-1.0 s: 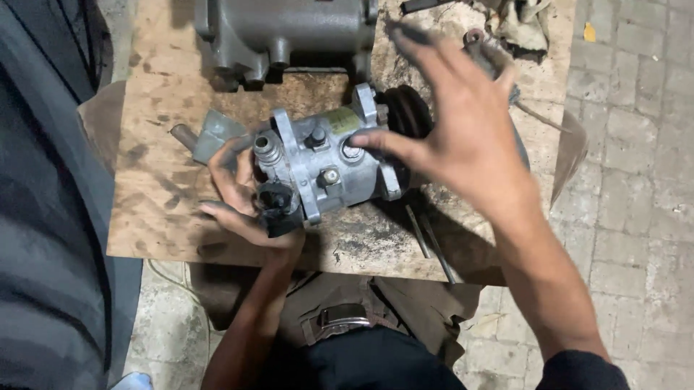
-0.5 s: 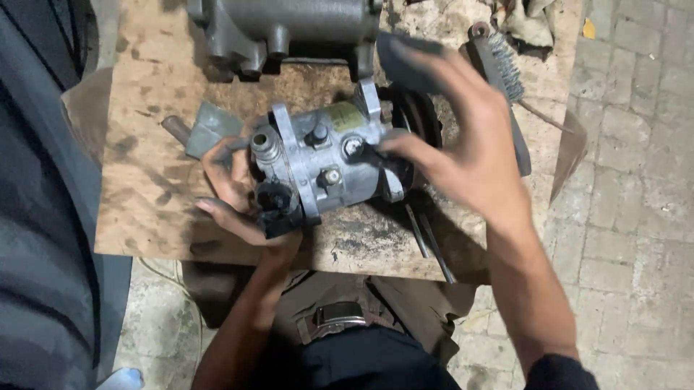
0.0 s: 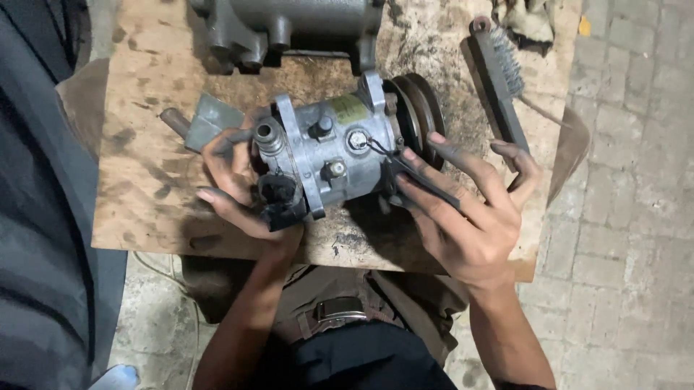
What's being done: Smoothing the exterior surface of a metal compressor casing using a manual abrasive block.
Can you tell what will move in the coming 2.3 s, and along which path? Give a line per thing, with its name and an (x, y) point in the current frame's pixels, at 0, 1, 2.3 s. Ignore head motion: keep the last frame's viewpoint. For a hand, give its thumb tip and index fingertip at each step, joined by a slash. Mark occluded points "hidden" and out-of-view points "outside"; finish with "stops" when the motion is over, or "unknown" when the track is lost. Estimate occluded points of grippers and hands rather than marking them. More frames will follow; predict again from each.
dark gray sandpaper piece: (425, 186) (486, 117) (402, 203)
left hand: (201, 190)/(247, 136) (342, 218)/(224, 182) (227, 234)/(243, 139)
right hand: (404, 183)/(399, 184) (382, 208)/(512, 110) (408, 204)/(382, 193)

